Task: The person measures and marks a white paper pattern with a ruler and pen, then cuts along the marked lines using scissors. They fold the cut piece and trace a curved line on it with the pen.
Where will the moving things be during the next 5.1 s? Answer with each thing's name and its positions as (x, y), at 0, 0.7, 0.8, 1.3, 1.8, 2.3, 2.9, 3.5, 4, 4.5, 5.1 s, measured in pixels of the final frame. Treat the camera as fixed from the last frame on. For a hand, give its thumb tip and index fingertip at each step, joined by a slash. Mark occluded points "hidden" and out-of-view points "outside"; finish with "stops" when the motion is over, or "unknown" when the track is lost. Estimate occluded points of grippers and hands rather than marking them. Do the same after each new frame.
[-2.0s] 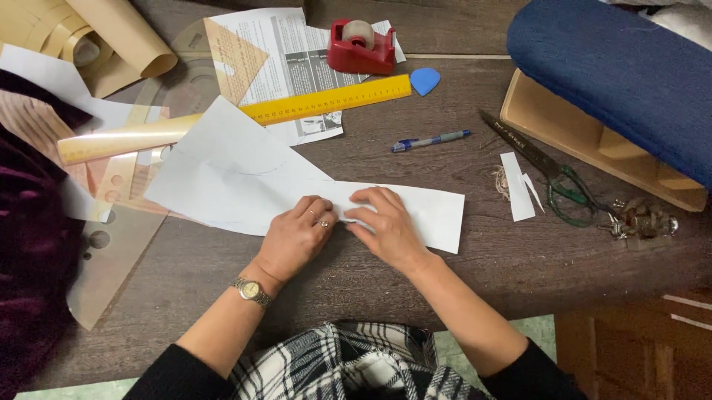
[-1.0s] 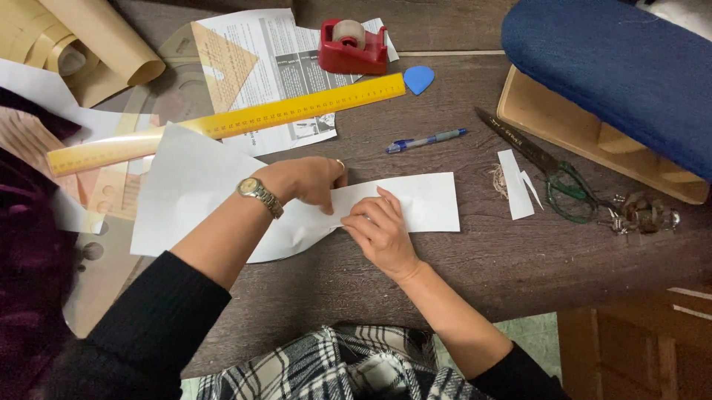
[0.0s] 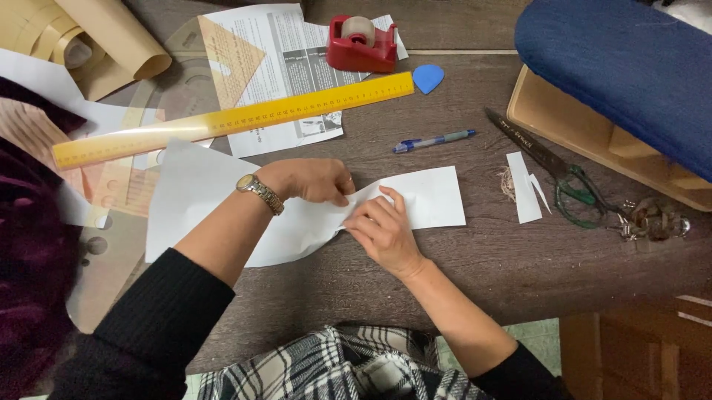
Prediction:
white paper pattern piece: (287, 216) (289, 219) (288, 220) (293, 225) (254, 189) (266, 180) (272, 188) (264, 190) (268, 179) (265, 182) (264, 177)
left hand: (349, 203)/(350, 204) (345, 212)/(349, 201) (343, 211)/(349, 200) (338, 197)/(344, 189) (334, 194)/(333, 185) (336, 214)/(333, 204) (334, 201)/(332, 203) (331, 203)/(327, 202) (328, 203)/(326, 200) (328, 205)/(328, 200) (323, 202)/(325, 197)
right hand: (346, 224)/(347, 225) (345, 222)/(344, 215) (346, 221)/(342, 216) (344, 209)/(345, 209) (344, 209)/(345, 207) (342, 206)/(347, 205) (358, 205)/(359, 193) (437, 196)/(445, 203) (420, 246)/(421, 247) (381, 195)/(383, 186) (369, 197)/(367, 205)

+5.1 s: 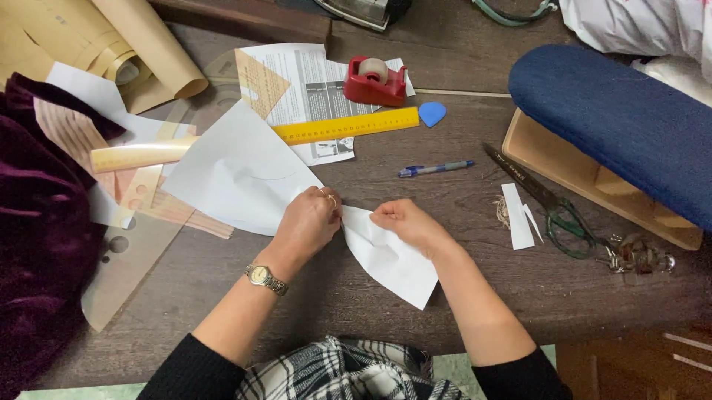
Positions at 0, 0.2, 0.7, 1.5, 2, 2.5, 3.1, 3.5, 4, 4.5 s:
left hand: (332, 220)/(335, 216) (332, 219)/(335, 217) (335, 221)/(332, 218) (288, 258)/(289, 255) (310, 232)/(315, 224) (308, 228)/(313, 222) (303, 233)/(311, 225) stops
right hand: (376, 219)/(373, 226) (371, 225)/(372, 223) (345, 234)/(348, 215) (345, 222)/(347, 222) stops

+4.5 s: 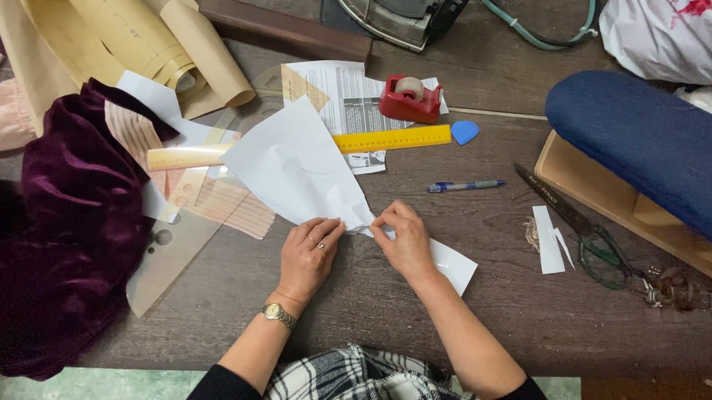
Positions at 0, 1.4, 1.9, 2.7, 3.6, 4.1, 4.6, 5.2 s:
white paper pattern piece: (327, 196) (329, 195) (328, 194) (328, 184) (327, 185) (326, 184) (329, 175) (331, 172)
left hand: (334, 236)/(343, 228) (335, 235)/(343, 227) (336, 235)/(344, 226) (367, 223)/(375, 210) (365, 228)/(371, 212) (369, 226)/(370, 213) (371, 214)/(367, 216) (372, 207)/(369, 212)
right hand: (374, 229)/(374, 229) (372, 231)/(367, 214) (373, 232)/(367, 210) (403, 225)/(399, 217) (384, 233)/(385, 230) (383, 231)/(385, 230) (384, 226)/(386, 226) (436, 235)/(435, 225)

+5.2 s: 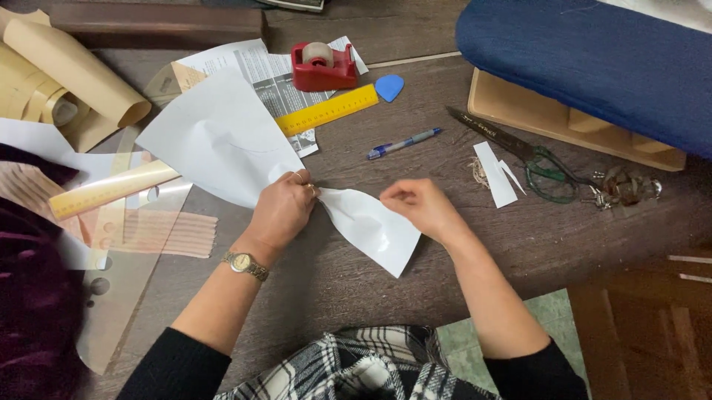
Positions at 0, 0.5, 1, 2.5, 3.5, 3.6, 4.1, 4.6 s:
right hand: (382, 204)/(380, 194) (391, 225)/(391, 222) (392, 227)/(393, 227) (401, 231)/(396, 227) (394, 247)/(407, 219) (394, 243)/(398, 224) (396, 223)/(390, 225) (397, 242)/(393, 224)

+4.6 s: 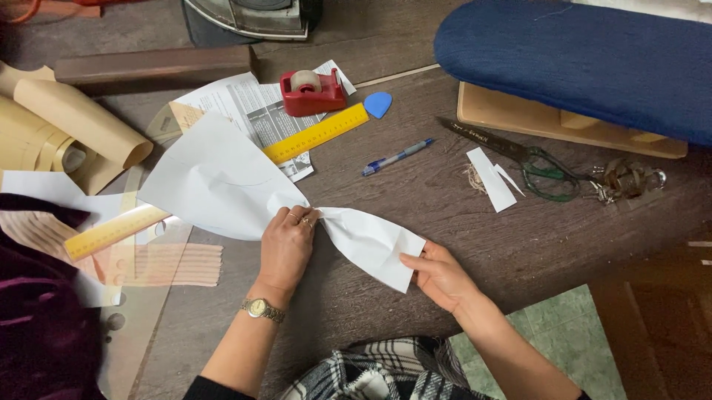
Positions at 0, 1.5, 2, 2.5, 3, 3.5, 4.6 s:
white paper pattern piece: (256, 198) (257, 198) (257, 197) (258, 197) (257, 197) (257, 197) (263, 211)
right hand: (399, 256)/(395, 239) (404, 261)/(392, 241) (398, 266)/(383, 250) (380, 279)/(361, 264) (385, 275)/(365, 263) (387, 275)/(369, 263) (422, 216)/(413, 203)

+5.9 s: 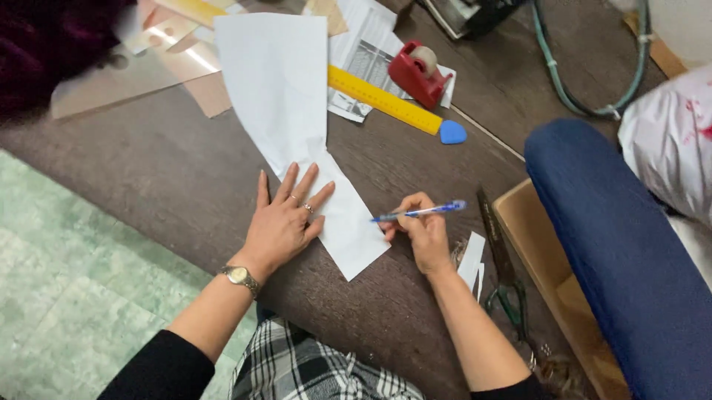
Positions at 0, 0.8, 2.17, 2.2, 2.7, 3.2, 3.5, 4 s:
blue and grey ballpoint pen: (418, 212) (354, 181) (327, 193) stops
left hand: (322, 222)/(333, 188) (298, 213)/(297, 180) (285, 194)/(280, 161) stops
right hand: (398, 214)/(395, 211) (339, 181)/(333, 164) (312, 202)/(308, 198) (312, 202)/(307, 198) (313, 205)/(308, 201) (312, 205)/(306, 201) (315, 208)/(308, 205) (317, 206)/(310, 205)

